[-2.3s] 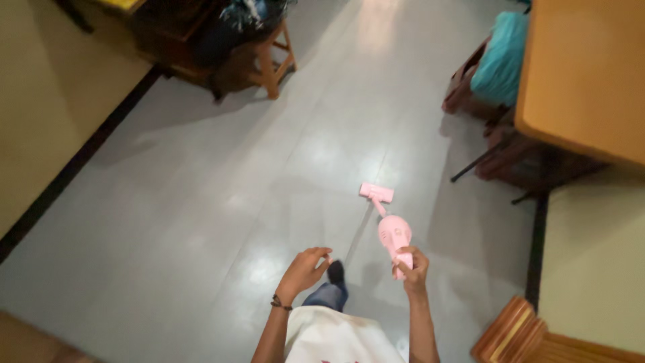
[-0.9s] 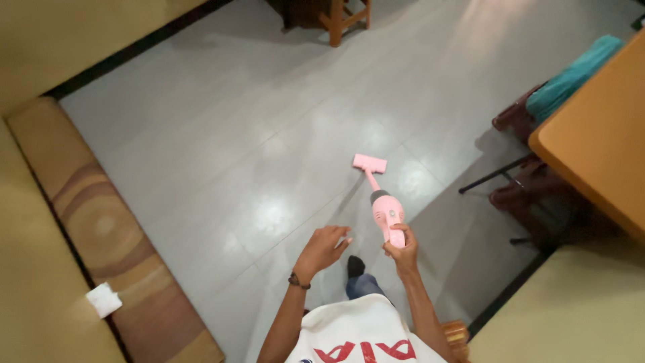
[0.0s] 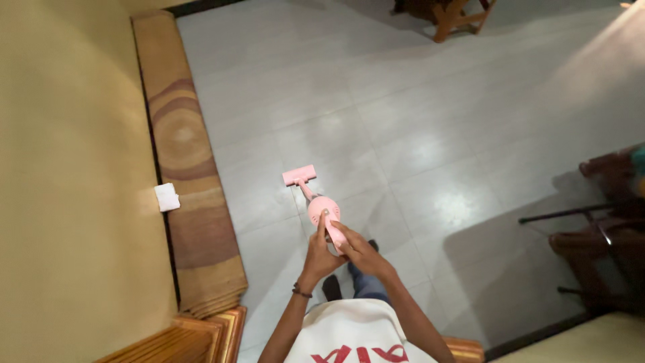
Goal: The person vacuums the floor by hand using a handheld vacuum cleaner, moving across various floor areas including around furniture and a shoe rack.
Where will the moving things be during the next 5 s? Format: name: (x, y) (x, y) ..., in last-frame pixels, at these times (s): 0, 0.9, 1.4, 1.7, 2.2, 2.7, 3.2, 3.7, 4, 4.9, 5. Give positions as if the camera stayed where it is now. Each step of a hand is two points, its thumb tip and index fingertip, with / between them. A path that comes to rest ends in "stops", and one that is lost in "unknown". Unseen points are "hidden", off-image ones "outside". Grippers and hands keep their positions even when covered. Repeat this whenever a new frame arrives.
pink handheld vacuum cleaner: (321, 208) (303, 123) (292, 69) (277, 1) outside outside outside outside outside (274, 29) (275, 25)
left hand: (351, 253)/(322, 209) (323, 145)/(306, 133) (309, 93)/(297, 82) (294, 18)/(282, 9) outside outside outside outside (278, 3)/outside (292, 50)/(270, 42) (293, 44)/(271, 36)
right hand: (338, 242)/(332, 222) (381, 149)/(386, 137) (381, 102)/(382, 96) (358, 31)/(358, 25) outside outside outside outside outside (409, 66)/(407, 68) (408, 66)/(406, 69)

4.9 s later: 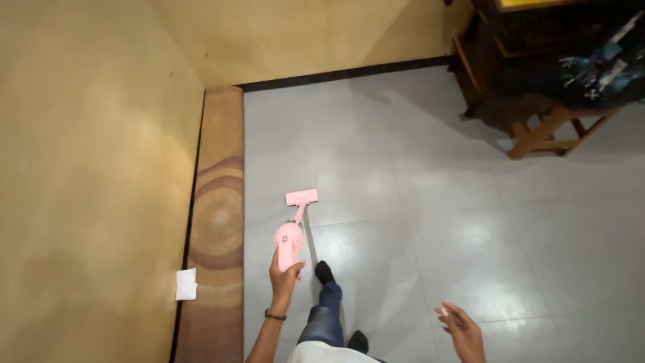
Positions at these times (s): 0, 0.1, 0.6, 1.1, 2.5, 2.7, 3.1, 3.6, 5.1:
pink handheld vacuum cleaner: (289, 234) (290, 233) (288, 244) (278, 205) (259, 106) (252, 102) (249, 133) (263, 175) (283, 149)
left hand: (302, 264)/(282, 245) (304, 262)/(285, 241) (300, 280)/(281, 256) (289, 235)/(272, 214) (264, 132)/(253, 116) (258, 125)/(248, 109) (252, 165)/(242, 145) (274, 204)/(258, 188) (299, 175)/(280, 159)
right hand: (442, 309)/(441, 301) (441, 311)/(439, 303) (399, 282)/(396, 273) (370, 220)/(372, 214) (318, 82)/(318, 77) (329, 86)/(332, 82) (319, 124)/(321, 119) (369, 168)/(367, 161) (359, 128)/(357, 122)

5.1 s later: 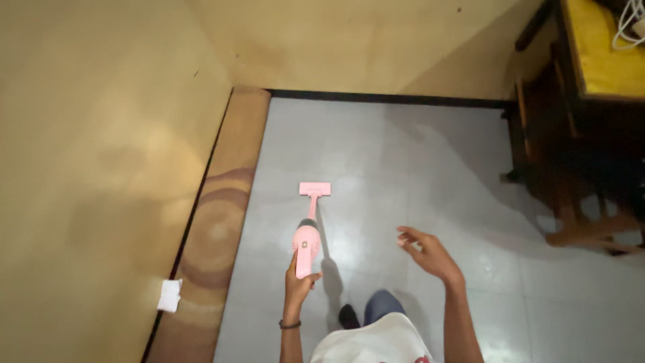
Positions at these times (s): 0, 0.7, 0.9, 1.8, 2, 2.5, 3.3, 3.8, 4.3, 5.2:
pink handheld vacuum cleaner: (307, 235) (307, 167) (306, 167) (308, 198) (307, 234) (319, 305) (332, 322) (300, 259) (297, 199) (302, 116)
left hand: (319, 272)/(302, 245) (320, 201)/(302, 180) (319, 202)/(300, 182) (317, 239)/(301, 214) (315, 277)/(300, 248) (335, 361)/(314, 326) outside/(327, 337) (308, 309)/(294, 271) (299, 243)/(290, 212) (306, 136)/(301, 124)
right hand: (399, 243)/(397, 230) (407, 141)/(405, 132) (411, 143)/(409, 136) (435, 268)/(434, 256) (458, 314)/(458, 298) outside outside/(447, 330) (405, 292)/(417, 268) (379, 235)/(384, 221) (374, 176)/(375, 167)

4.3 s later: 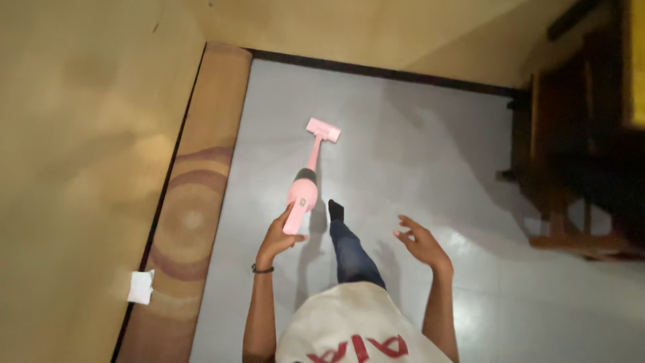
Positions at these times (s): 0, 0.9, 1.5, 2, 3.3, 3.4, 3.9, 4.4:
pink handheld vacuum cleaner: (304, 187) (312, 85) (324, 137) (321, 201) (389, 235) (392, 225) (389, 171) (373, 123)
left hand: (305, 237)/(295, 200) (316, 110)/(310, 94) (330, 172)/(317, 148) (323, 244)/(309, 212) (381, 261)/(389, 246) (396, 271)/(398, 245) (301, 199)/(306, 195) (289, 162)/(291, 161)
right hand: (395, 233)/(400, 216) (391, 163)/(392, 152) (400, 177)/(402, 165) (404, 243)/(405, 228) (390, 266)/(403, 251) (394, 251)/(405, 237) (398, 197)/(408, 183) (379, 153)/(385, 143)

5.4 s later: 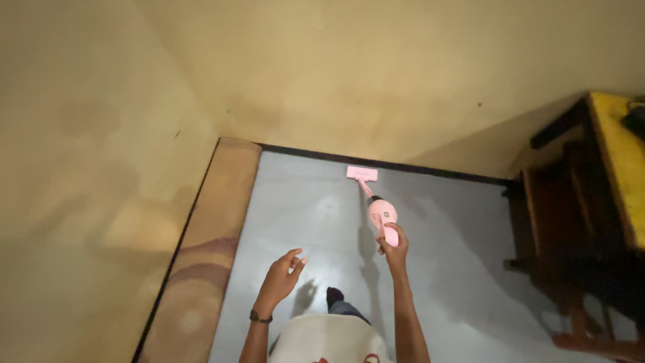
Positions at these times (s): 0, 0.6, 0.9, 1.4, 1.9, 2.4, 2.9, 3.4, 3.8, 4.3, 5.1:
pink handheld vacuum cleaner: (381, 210) (395, 292) (419, 324) outside outside (479, 335) (455, 222) (445, 185) (431, 200) (430, 290) outside
left hand: (306, 261)/(301, 251) (309, 351)/(306, 339) (346, 350)/(341, 334) outside outside (368, 353)/(363, 336) (367, 252)/(360, 241) (364, 234)/(357, 226) (358, 242)/(353, 232) (317, 344)/(314, 331) outside
right hand: (377, 238)/(385, 227) (397, 341)/(401, 326) outside/(429, 359) outside outside outside/(502, 362) (459, 255)/(464, 241) (439, 213)/(445, 202) (428, 223)/(434, 211) (425, 329)/(432, 315) outside

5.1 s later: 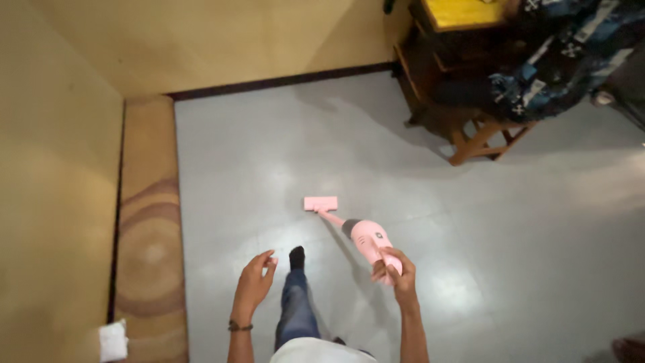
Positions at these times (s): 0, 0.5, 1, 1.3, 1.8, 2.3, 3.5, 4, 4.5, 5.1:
pink handheld vacuum cleaner: (366, 235) (360, 249) (370, 202) (351, 169) (294, 110) (252, 79) (296, 167) (381, 211) (357, 194) (296, 156)
left hand: (277, 260)/(273, 251) (283, 269)/(281, 260) (294, 233)/(290, 227) (273, 215)/(269, 209) (231, 168)/(227, 164) (232, 147)/(226, 145) (254, 194)/(249, 189) (357, 226)/(352, 219) (338, 224)/(332, 218) (247, 216)/(242, 210)
right hand: (389, 266)/(383, 251) (384, 281)/(376, 275) (400, 224)/(392, 222) (382, 182)/(378, 184) (315, 127)/(312, 127) (262, 90)/(261, 91) (313, 184)/(312, 186) (411, 230)/(407, 233) (385, 209)/(378, 211) (317, 164)/(312, 170)

